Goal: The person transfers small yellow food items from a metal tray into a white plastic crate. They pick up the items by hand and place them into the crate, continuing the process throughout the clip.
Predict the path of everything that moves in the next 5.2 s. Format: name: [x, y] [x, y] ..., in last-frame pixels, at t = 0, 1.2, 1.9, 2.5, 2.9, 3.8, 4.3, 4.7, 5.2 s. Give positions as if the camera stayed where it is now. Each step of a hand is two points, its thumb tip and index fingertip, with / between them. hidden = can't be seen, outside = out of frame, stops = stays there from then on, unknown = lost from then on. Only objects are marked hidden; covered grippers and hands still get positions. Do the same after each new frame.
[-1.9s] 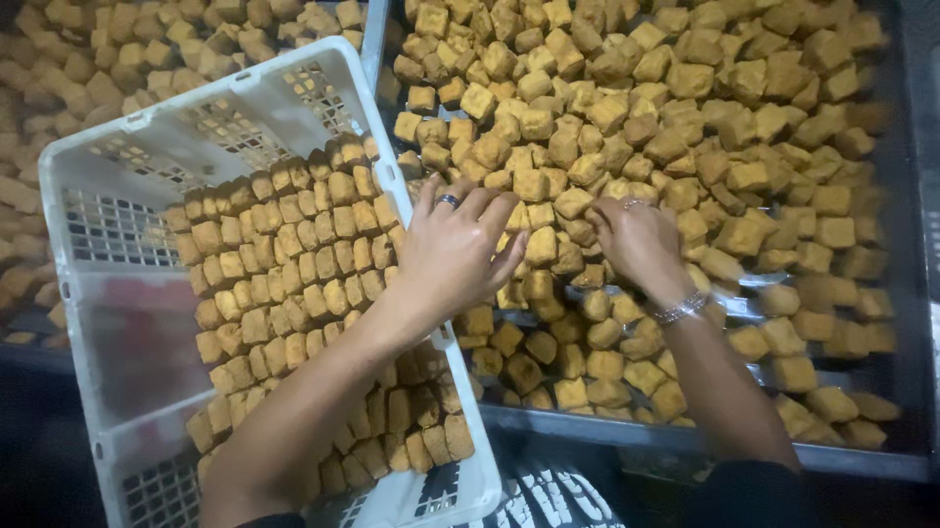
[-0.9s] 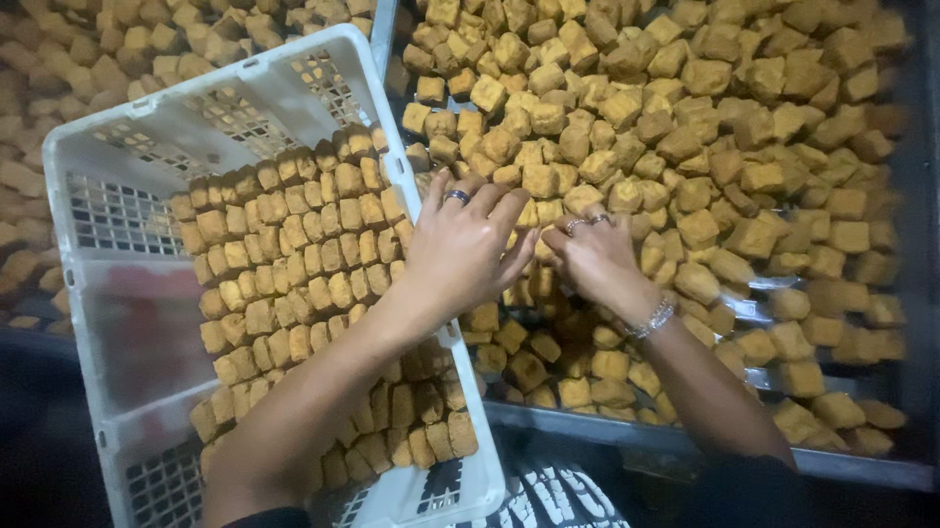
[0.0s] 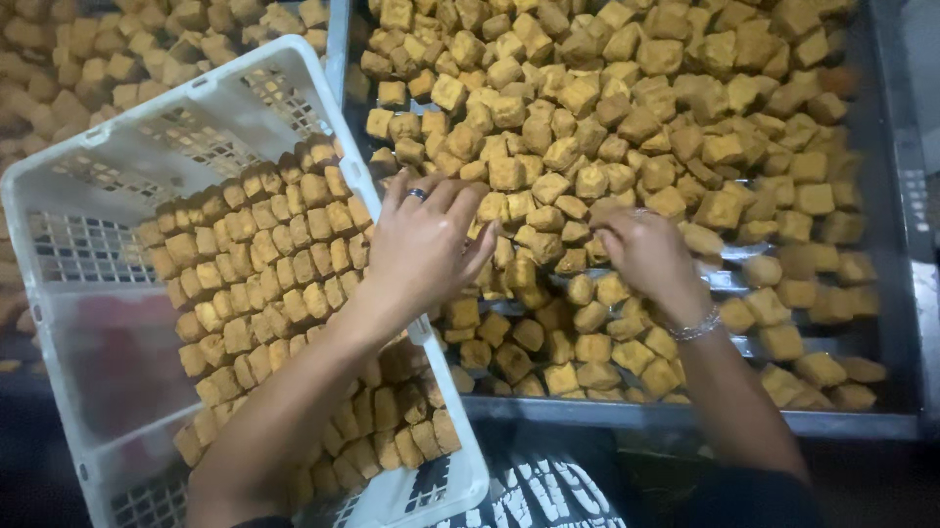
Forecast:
bunch of yellow fried tofu cubes: [605, 217] [659, 178] [659, 246] [501, 262] [478, 218] [482, 146] [351, 328] [364, 316] [364, 316]
left hand: [492, 224]/[476, 189] [493, 217]/[482, 183] [492, 216]/[478, 180] [478, 211]/[463, 190] [469, 210]/[462, 193] [128, 263]/[146, 256] [290, 317]/[305, 302] [307, 361]/[334, 315] [313, 355]/[321, 316]
right hand: [604, 232]/[601, 219] [656, 213]/[674, 191] [651, 272]/[663, 244] [510, 277]/[493, 253] [458, 285]/[451, 262] [463, 180]/[526, 108] [318, 327]/[324, 315] [370, 332]/[338, 316] [460, 167]/[455, 161]

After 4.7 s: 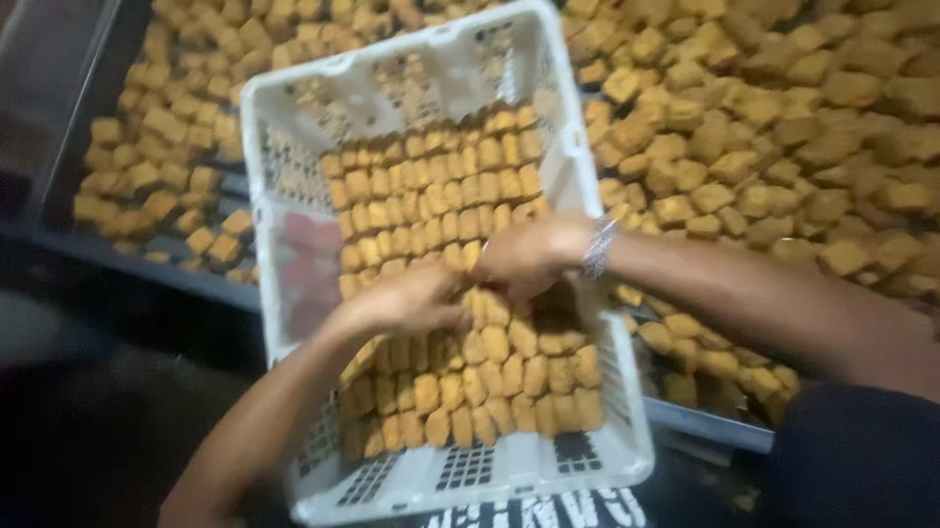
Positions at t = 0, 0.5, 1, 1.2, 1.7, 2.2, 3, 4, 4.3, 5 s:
bunch of yellow fried tofu cubes: hidden hidden [702, 182] [699, 184] [658, 197] [680, 198] [753, 185] [736, 173] [618, 190] [342, 279]
left hand: [461, 319]/[484, 282] [458, 316]/[463, 282] [464, 311]/[462, 277] [464, 310]/[463, 277] [466, 311]/[462, 278] [465, 309]/[459, 277] [469, 312]/[465, 278] [455, 304]/[458, 265] [495, 205]/[487, 141] [268, 242]/[297, 251]
right hand: [520, 306]/[484, 285] [669, 164]/[661, 157] [688, 201]/[709, 194] [685, 208]/[706, 185] [640, 214]/[666, 179] [668, 207]/[698, 179] [733, 222]/[773, 171] [705, 208]/[775, 159] [605, 266]/[652, 193] [397, 269]/[348, 274]

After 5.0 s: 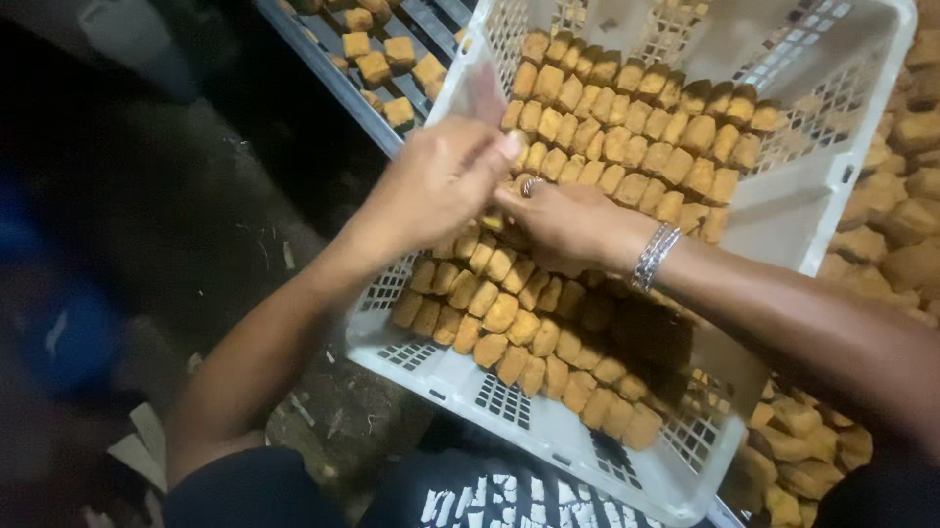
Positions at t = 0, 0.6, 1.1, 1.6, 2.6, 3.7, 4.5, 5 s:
bunch of yellow fried tofu cubes: [502, 205] [517, 211] [512, 241] [504, 254] stops
bunch of yellow fried tofu cubes: hidden hidden hidden [796, 327] [773, 259] [868, 273] [900, 184] [745, 159]
left hand: [511, 138]/[497, 157] [477, 229]/[492, 207] [513, 233]/[530, 232] [526, 207]/[535, 186] [520, 188]/[532, 161] [537, 205]/[543, 170] [535, 194]/[538, 165] [595, 173]/[604, 154]
right hand: [548, 225]/[495, 201] [541, 258]/[548, 238] [538, 234]/[554, 214] [786, 325]/[809, 320] [757, 282]/[788, 262] [834, 276]/[939, 274] [848, 217]/outside [769, 258]/[771, 179]

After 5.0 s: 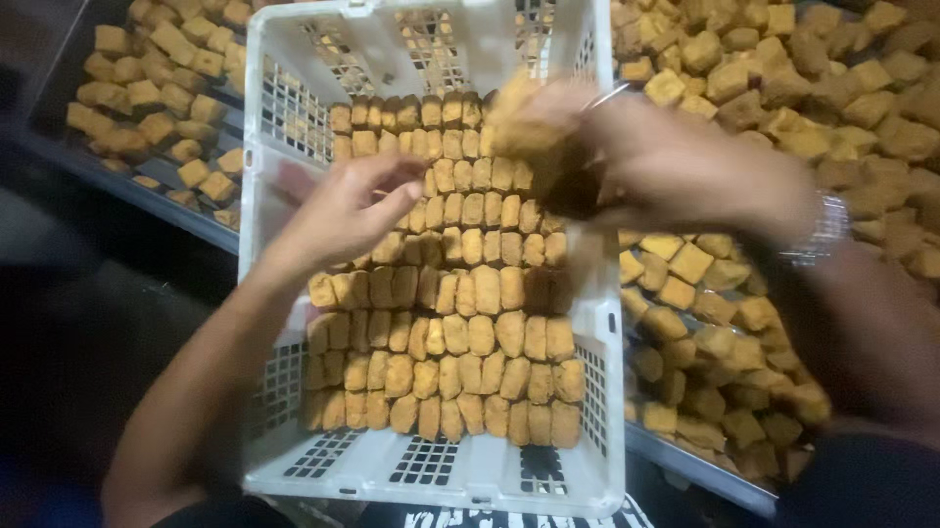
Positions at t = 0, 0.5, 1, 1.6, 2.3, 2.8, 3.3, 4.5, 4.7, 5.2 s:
bunch of yellow fried tofu cubes: [532, 129] [518, 239] [496, 239] stops
bunch of yellow fried tofu cubes: hidden hidden hidden [751, 283] [624, 299] [682, 285] [678, 272] [690, 254] [695, 237] [628, 123]
left hand: [417, 190]/[425, 167] [457, 246]/[459, 217] [449, 253]/[444, 229] [461, 257]/[449, 221] [465, 258]/[442, 235] [460, 256]/[444, 228] [459, 253]/[444, 224] [432, 247]/[440, 206] [437, 242]/[444, 200] [338, 148]/[338, 120]
right hand: [571, 215]/[542, 144] [506, 247]/[472, 207] [546, 207]/[540, 196] [752, 309]/[750, 290] [649, 317]/[661, 294] [670, 306]/[696, 271] [685, 308]/[681, 264] [682, 282]/[718, 229] [686, 273]/[715, 220] [582, 213]/[586, 137]

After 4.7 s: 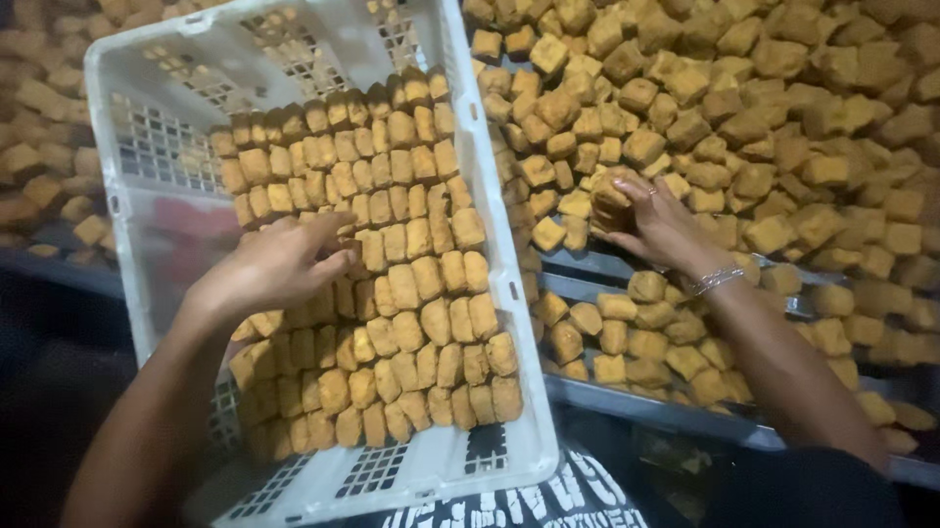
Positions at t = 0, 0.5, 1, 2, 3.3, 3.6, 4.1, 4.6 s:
bunch of yellow fried tofu cubes: [614, 201] [500, 105] [278, 234] [314, 270] stops
bunch of yellow fried tofu cubes: hidden hidden hidden hidden [760, 227] [760, 217] [782, 221] [757, 225]
left hand: [344, 258]/[347, 214] [201, 186]/[200, 157] [198, 175]/[218, 213] [308, 262]/[289, 248] [270, 264]/[264, 241] [264, 267]/[258, 245] [291, 265]/[285, 258] [265, 269]/[260, 245]
right hand: [611, 237]/[624, 182] [469, 203]/[452, 128] [300, 227]/[281, 227] [688, 187]/[692, 176] [757, 249]/[779, 231] [747, 245]/[766, 220] [770, 231]/[797, 212] [729, 240]/[768, 218]

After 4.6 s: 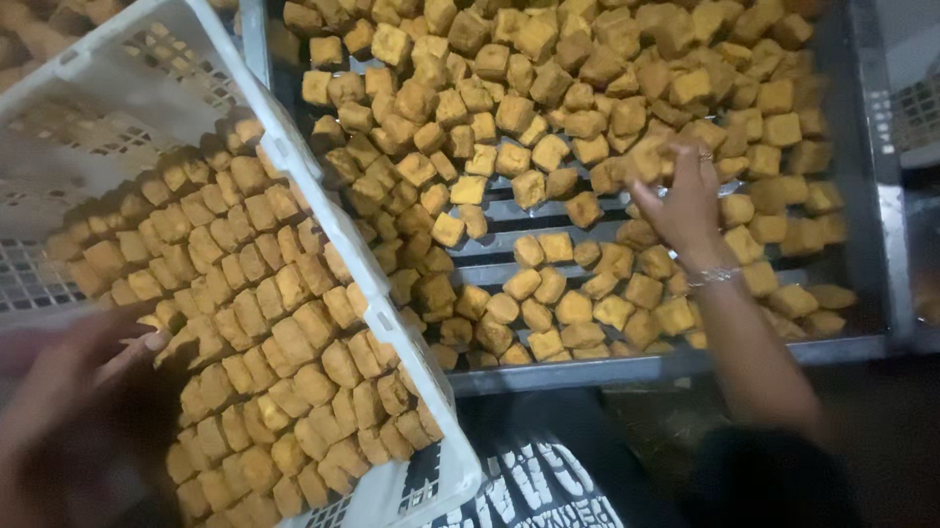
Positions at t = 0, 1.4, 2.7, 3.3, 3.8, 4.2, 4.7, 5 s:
bunch of yellow fried tofu cubes: [652, 158] [527, 153] [323, 127] [274, 246] stops
bunch of yellow fried tofu cubes: hidden hidden hidden hidden hidden [616, 203] [671, 232] [710, 197]
left hand: [152, 346]/[143, 321] [160, 346]/[147, 317] [110, 241]/[127, 217] [208, 276]/[210, 274] [217, 286]/[212, 258] stops
right hand: [626, 182]/[657, 151] [507, 192]/[525, 143] [321, 208]/[247, 145] [249, 260]/[244, 243] [573, 169]/[568, 157] [623, 215]/[639, 209] [662, 254]/[680, 228] [691, 217]/[719, 187]

